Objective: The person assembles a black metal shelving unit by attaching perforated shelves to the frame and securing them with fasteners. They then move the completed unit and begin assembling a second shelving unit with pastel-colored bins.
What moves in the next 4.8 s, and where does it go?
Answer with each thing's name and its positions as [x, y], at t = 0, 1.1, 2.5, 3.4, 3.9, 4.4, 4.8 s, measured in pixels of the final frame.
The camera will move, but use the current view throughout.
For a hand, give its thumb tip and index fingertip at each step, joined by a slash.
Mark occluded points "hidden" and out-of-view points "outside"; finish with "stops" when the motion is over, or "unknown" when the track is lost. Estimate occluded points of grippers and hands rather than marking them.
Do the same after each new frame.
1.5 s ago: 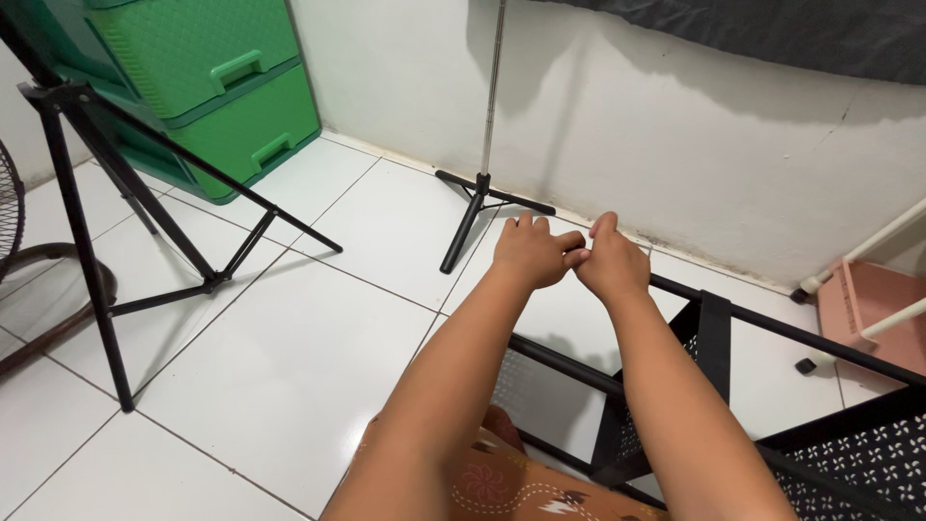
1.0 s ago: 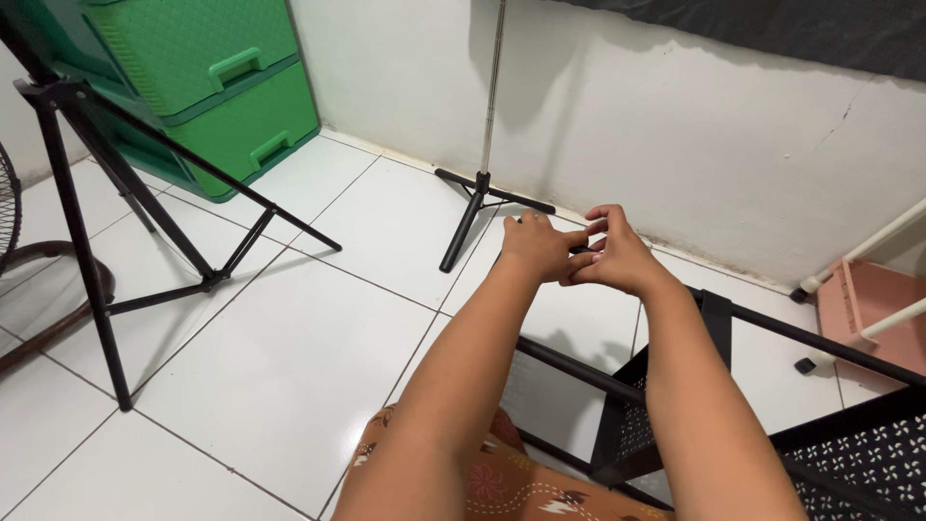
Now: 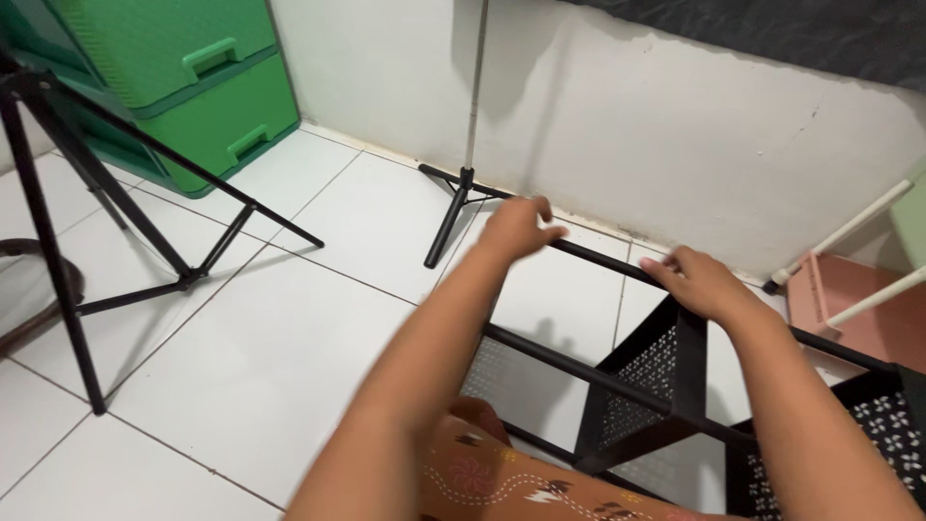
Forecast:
black perforated shelf cart: [723, 412] [741, 418] [752, 430] [763, 326] [851, 276] [876, 283] [899, 298]
left hand: [569, 233]/[546, 220] [526, 219]/[506, 231] [498, 281]/[468, 279] [502, 300]/[450, 281] [601, 182]/[616, 157] [781, 108]/[759, 78] [854, 126]/[819, 91]
right hand: [643, 263]/[667, 269] [713, 281]/[731, 286] [677, 404]/[731, 422] [855, 264]/[910, 323] outside outside outside

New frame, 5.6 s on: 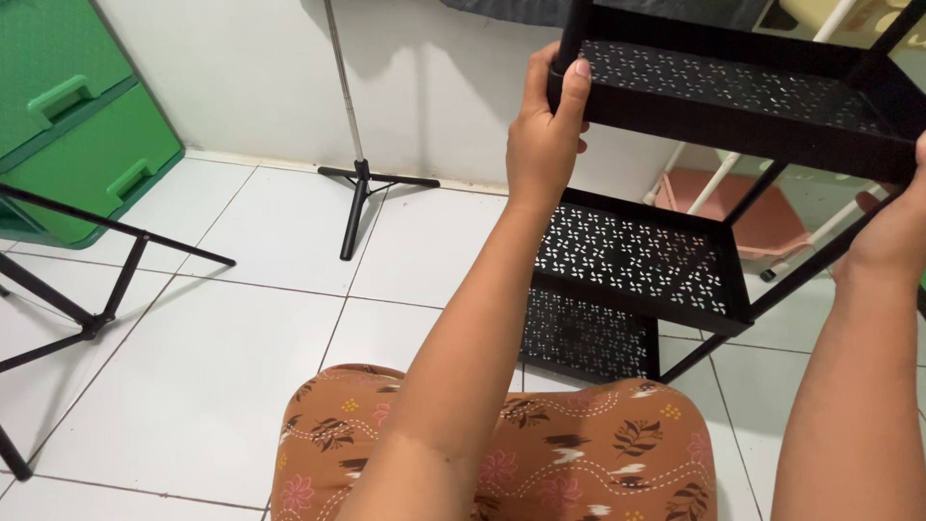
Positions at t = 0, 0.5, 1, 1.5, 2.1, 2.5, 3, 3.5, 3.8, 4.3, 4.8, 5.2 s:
black perforated shelf cart: [673, 188] [746, 185] [861, 193] outside outside outside outside outside outside outside [818, 416] [818, 416]
pastel bin shelf cart: [774, 181] [774, 181] [774, 181] [774, 181] [774, 181] [774, 181] [774, 181] [774, 181] [853, 75] [798, 90] [783, 130] [754, 178]
left hand: [584, 66]/[574, 53] [591, 72]/[582, 53] [631, 66]/[622, 48] [835, 89]/[830, 59] [821, 273]/[816, 226] [862, 308]/[840, 256] [857, 308]/[867, 276] [824, 207]/[864, 166] [801, 184]/[822, 154] [740, 181]/[767, 173] [696, 238]/[728, 229] [653, 315]/[678, 288]
right hand: [925, 154]/[885, 132] outside outside outside outside outside outside outside outside outside [818, 325]/[877, 294] [655, 322]/[688, 276]

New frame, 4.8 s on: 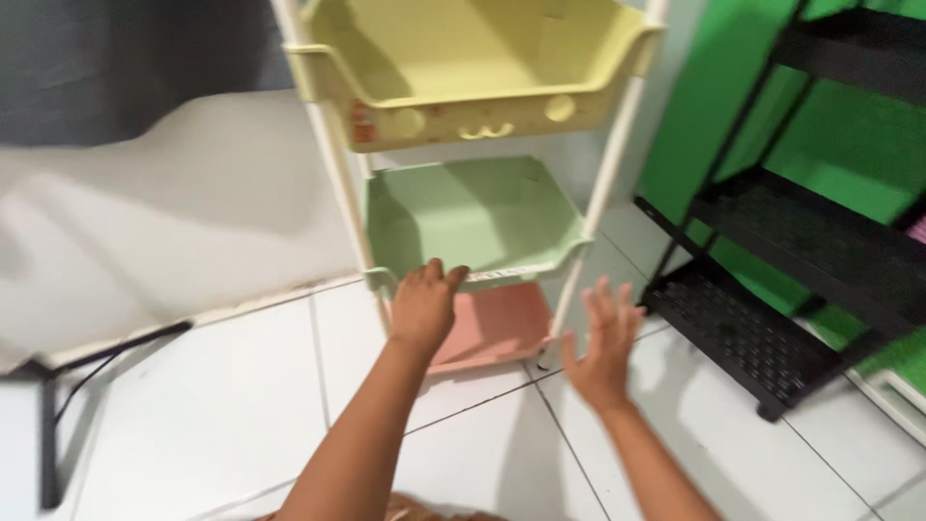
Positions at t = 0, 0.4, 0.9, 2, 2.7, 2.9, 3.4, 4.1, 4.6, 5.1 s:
pastel bin shelf cart: [470, 159] [437, 253] [274, 349] [96, 502] outside [236, 519] outside outside outside outside
left hand: [438, 293]/[463, 271] [422, 401]/[432, 363] [334, 448]/[334, 430] outside [241, 492]/[209, 459] [258, 498]/[235, 462] [244, 505]/[222, 471] outside outside outside
right hand: [568, 329]/[590, 289] [426, 410]/[434, 349] [342, 457]/[335, 417] outside/[224, 503] [237, 503]/[250, 464] [253, 500]/[261, 457] outside outside outside outside

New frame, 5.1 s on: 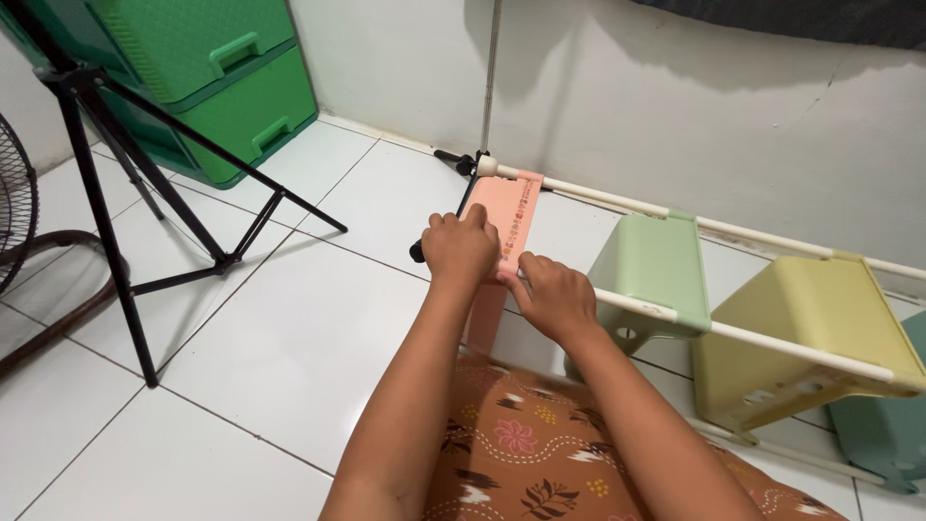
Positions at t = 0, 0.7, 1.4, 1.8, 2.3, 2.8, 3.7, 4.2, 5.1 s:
pastel bin shelf cart: [706, 318] [707, 319] [713, 329] [715, 332] [717, 337] [719, 338] [732, 333] stops
left hand: [484, 223]/[476, 221] [485, 225]/[479, 223] [487, 235]/[480, 228] [481, 239]/[474, 232] [475, 241]/[469, 236] [472, 239]/[468, 233] [649, 337]/[625, 319] [654, 332]/[618, 321] [678, 341]/[654, 320]
right hand: [502, 279]/[529, 277] [501, 280]/[528, 281] [509, 295]/[529, 287] [506, 299]/[531, 293] [499, 303]/[525, 294] [493, 314]/[531, 302] [685, 275]/[681, 271] [683, 275]/[678, 273] [699, 271]/[679, 269]

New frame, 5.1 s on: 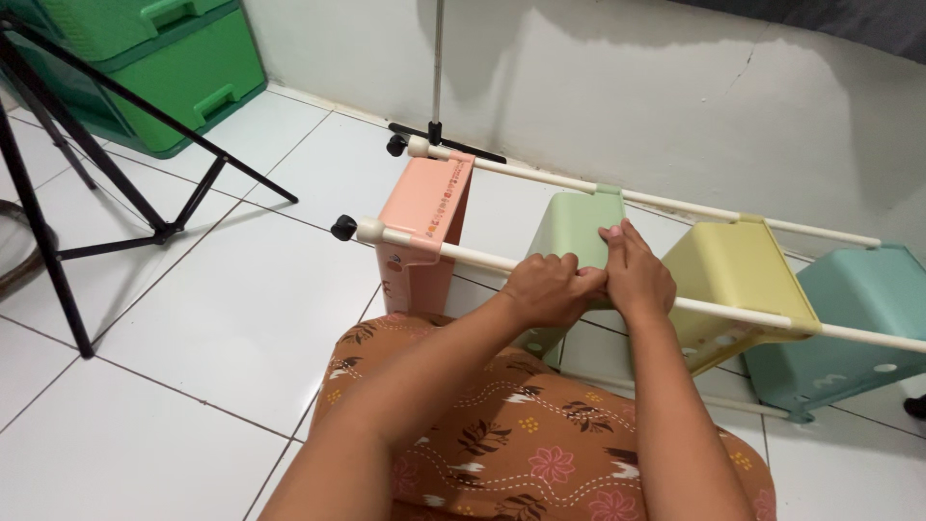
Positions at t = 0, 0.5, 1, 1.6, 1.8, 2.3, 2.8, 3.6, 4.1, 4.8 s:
left hand: [600, 297]/[579, 279] [600, 291]/[576, 263] [561, 289]/[539, 278] [558, 287]/[531, 288] [563, 283]/[535, 289] [566, 297]/[539, 281] [578, 292]/[531, 291] [567, 288]/[545, 280] [567, 287]/[541, 280] [581, 296]/[549, 280]
right hand: [617, 231]/[604, 233] [618, 231]/[602, 232] [616, 236]/[600, 238] [611, 239]/[598, 240] [611, 239]/[598, 240] [574, 291]/[596, 260] [586, 300]/[592, 273] [580, 294]/[586, 278] stops

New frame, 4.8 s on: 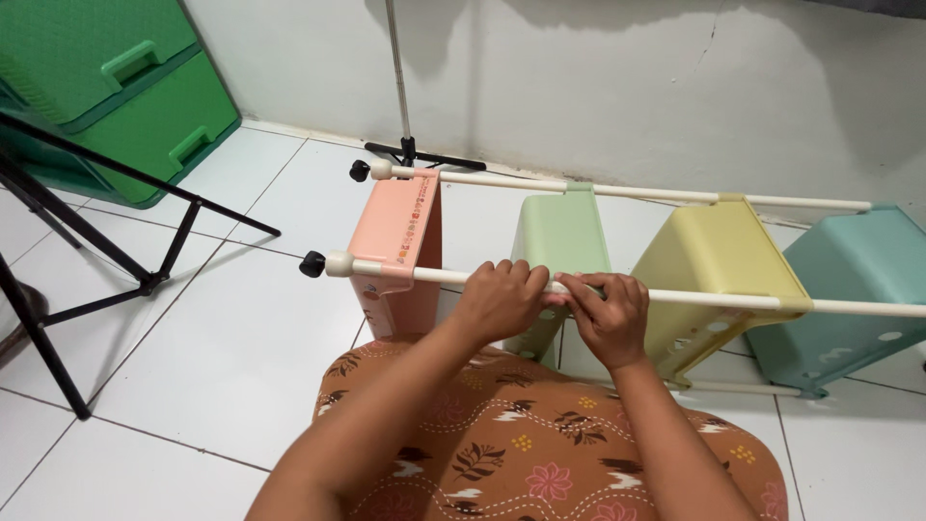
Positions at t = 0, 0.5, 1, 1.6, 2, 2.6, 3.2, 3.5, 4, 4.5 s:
left hand: [563, 296]/[530, 283] [571, 295]/[515, 294] [563, 290]/[535, 280] [561, 283]/[532, 281] [553, 295]/[526, 276] [552, 287]/[525, 284] [560, 291]/[541, 268] [561, 294]/[559, 267] [556, 292]/[560, 270] [406, 220]/[397, 208]
right hand: [566, 293]/[561, 275] [570, 291]/[565, 273] [570, 293]/[564, 276] [568, 294]/[570, 272] [570, 294]/[568, 278] [568, 292]/[567, 276] [570, 295]/[571, 273] [569, 292]/[570, 274] [566, 294]/[567, 275] [472, 290]/[483, 258]

